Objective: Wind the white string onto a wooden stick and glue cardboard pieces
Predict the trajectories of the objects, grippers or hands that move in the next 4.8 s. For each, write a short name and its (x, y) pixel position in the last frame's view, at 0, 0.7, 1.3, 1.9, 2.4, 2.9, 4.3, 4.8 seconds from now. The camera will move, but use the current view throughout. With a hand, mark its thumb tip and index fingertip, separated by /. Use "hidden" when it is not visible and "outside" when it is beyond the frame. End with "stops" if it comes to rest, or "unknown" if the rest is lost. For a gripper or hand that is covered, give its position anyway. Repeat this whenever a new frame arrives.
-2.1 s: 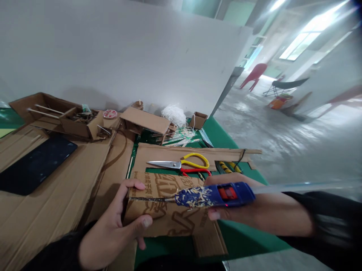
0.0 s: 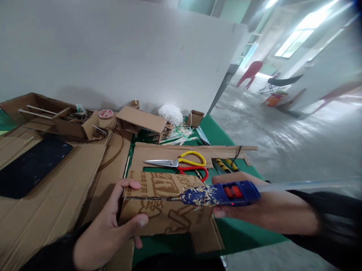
blue hot glue gun: (222, 194) (227, 195) (231, 194) (234, 195) (238, 197) (243, 197) hidden hidden
right hand: (211, 209)/(214, 207) (219, 209)/(220, 209) (222, 211)/(220, 206) (226, 212)/(222, 208) (229, 210)/(228, 204) (234, 215)/(237, 207) unknown

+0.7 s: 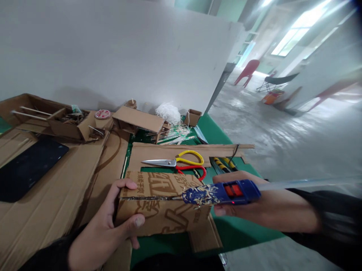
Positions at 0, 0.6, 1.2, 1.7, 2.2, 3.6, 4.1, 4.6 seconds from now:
blue hot glue gun: (223, 193) (227, 193) (230, 193) (234, 195) (239, 196) hidden hidden (243, 195)
right hand: (215, 208)/(215, 208) (218, 210)/(216, 205) (222, 211)/(218, 207) (224, 209)/(224, 202) (230, 213)/(233, 205) unknown

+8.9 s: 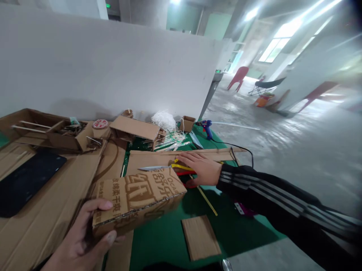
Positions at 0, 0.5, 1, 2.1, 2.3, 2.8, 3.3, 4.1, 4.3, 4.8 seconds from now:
printed cardboard box: (139, 199) (122, 193) (122, 192) (123, 206) (123, 206) (122, 195) (124, 191) (124, 192) (125, 193) (124, 197)
red and yellow scissors: (171, 167) (167, 164) (161, 167) (157, 168) stops
left hand: (113, 222)/(105, 205) (96, 219)/(91, 205) (94, 217)/(89, 202) (92, 218)/(93, 199) (92, 220)/(94, 201) (93, 218)/(90, 192) (89, 211)/(93, 207) (89, 221)/(96, 202) (84, 209)/(95, 198) (91, 197)/(97, 175)
right hand: (188, 183)/(176, 157) (183, 174)/(177, 155) (170, 193)/(161, 158) (158, 209)/(149, 174) (158, 210)/(149, 174) (163, 207)/(151, 167) (163, 199)/(153, 169) (165, 208)/(156, 172) (166, 208)/(156, 175) (168, 198)/(156, 178)

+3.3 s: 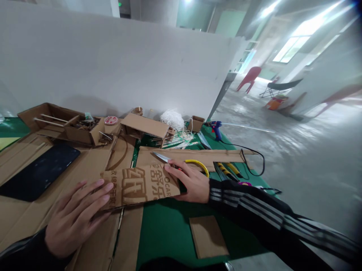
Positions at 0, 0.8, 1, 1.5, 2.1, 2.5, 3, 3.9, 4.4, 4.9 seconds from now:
red and yellow scissors: (177, 166) (177, 166) (177, 166) (177, 166) (178, 163) (179, 165) (189, 163) (159, 163) stops
left hand: (104, 202)/(109, 198) (106, 211)/(113, 193) (101, 199)/(111, 190) (108, 188)/(113, 168) (108, 182)/(116, 170) (107, 182)/(113, 168) (107, 182)/(113, 170) (111, 176)/(113, 169) (109, 174)/(112, 168) (110, 172)/(111, 169)
right hand: (173, 196)/(165, 166) (175, 204)/(167, 170) (177, 205)/(168, 172) (178, 196)/(168, 175) (183, 187)/(174, 161) (191, 178)/(183, 159) (198, 179)/(194, 160) (166, 180)/(167, 156) (180, 169)/(178, 155) (185, 170)/(183, 158)

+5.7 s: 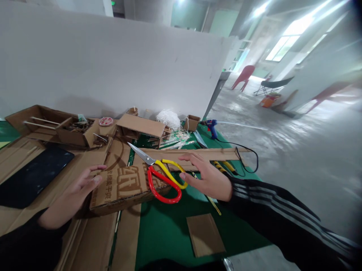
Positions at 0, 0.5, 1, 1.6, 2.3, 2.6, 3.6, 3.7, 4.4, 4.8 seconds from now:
plain flat-topped cardboard model: (141, 127) (141, 127) (141, 127) (139, 126) (128, 137) (124, 133) (139, 124) stops
left hand: (104, 172)/(106, 168) (103, 172)/(106, 168) (98, 173)/(105, 169) (98, 175)/(104, 171) (99, 177)/(104, 172) (99, 177)/(105, 172) (100, 177)/(106, 172) (100, 177)/(106, 173) (102, 177)/(108, 175) (101, 178)/(108, 176)
right hand: (182, 173)/(179, 160) (192, 166)/(188, 155) (196, 164)/(203, 175) (153, 137)/(157, 119) (152, 143)/(144, 122) (147, 140)/(141, 118) (148, 151)/(148, 149) (146, 148)/(145, 147) (142, 146)/(140, 146) (143, 163)/(138, 146)

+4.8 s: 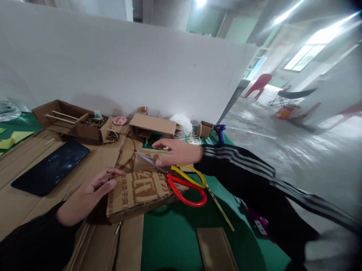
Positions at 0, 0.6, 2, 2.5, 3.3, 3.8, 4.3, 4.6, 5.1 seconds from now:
printed cardboard box: (145, 192) (140, 198) (106, 140) (107, 135) (110, 139) (109, 138) (105, 140) stops
red and yellow scissors: (170, 172) (169, 180) (127, 130) (131, 127) (133, 131) (132, 132) (121, 132) (122, 133) (117, 127)
left hand: (117, 177)/(122, 175) (119, 234)/(120, 177) (97, 154)/(96, 131) (101, 149)/(95, 123) (102, 152)/(97, 128) stops
right hand: (157, 166)/(152, 148) (166, 212)/(152, 164) (130, 146)/(119, 124) (131, 142)/(122, 120) (133, 145)/(122, 122) (137, 142)/(119, 125) (127, 142)/(105, 126) (127, 151)/(108, 124) (128, 168)/(123, 141)

